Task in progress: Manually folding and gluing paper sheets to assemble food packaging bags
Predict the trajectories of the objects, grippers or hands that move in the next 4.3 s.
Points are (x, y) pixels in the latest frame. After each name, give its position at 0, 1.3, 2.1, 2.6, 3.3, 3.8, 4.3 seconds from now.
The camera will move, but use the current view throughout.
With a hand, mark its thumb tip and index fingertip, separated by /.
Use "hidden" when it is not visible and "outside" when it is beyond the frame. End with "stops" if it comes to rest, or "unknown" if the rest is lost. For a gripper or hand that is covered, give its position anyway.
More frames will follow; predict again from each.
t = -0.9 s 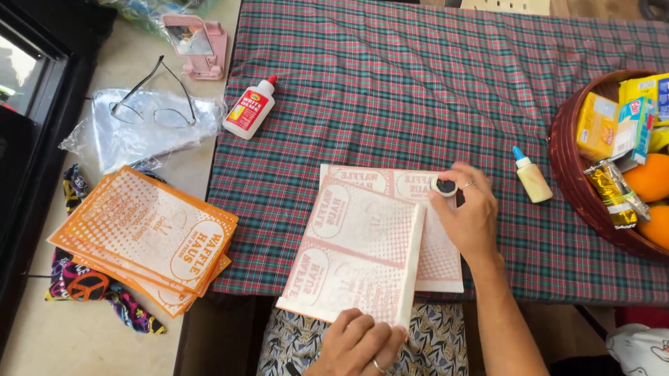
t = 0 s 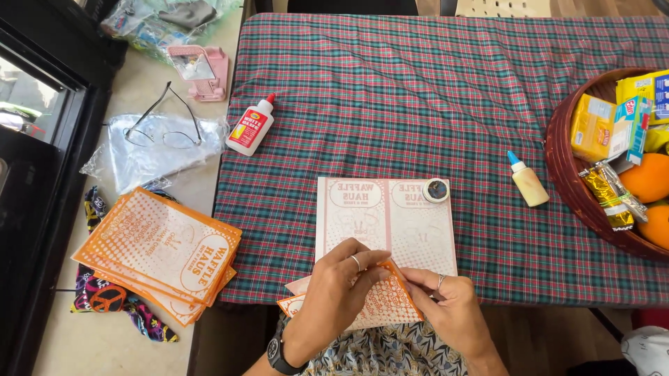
orange and white Waffle Haus paper sheet: (376, 300) (369, 296) (398, 273) (385, 226) (378, 223) stops
left hand: (385, 270)/(387, 249) (372, 268)/(366, 262) (389, 258)/(389, 255) (356, 282)/(362, 275) (358, 281)/(358, 273) (360, 272)/(363, 259) (359, 271)/(362, 256)
right hand: (405, 288)/(397, 271) (416, 307)/(414, 301) (434, 280)/(446, 263) (407, 287)/(404, 279) (404, 283)/(396, 273) (402, 284)/(395, 275) (424, 203)/(434, 197)

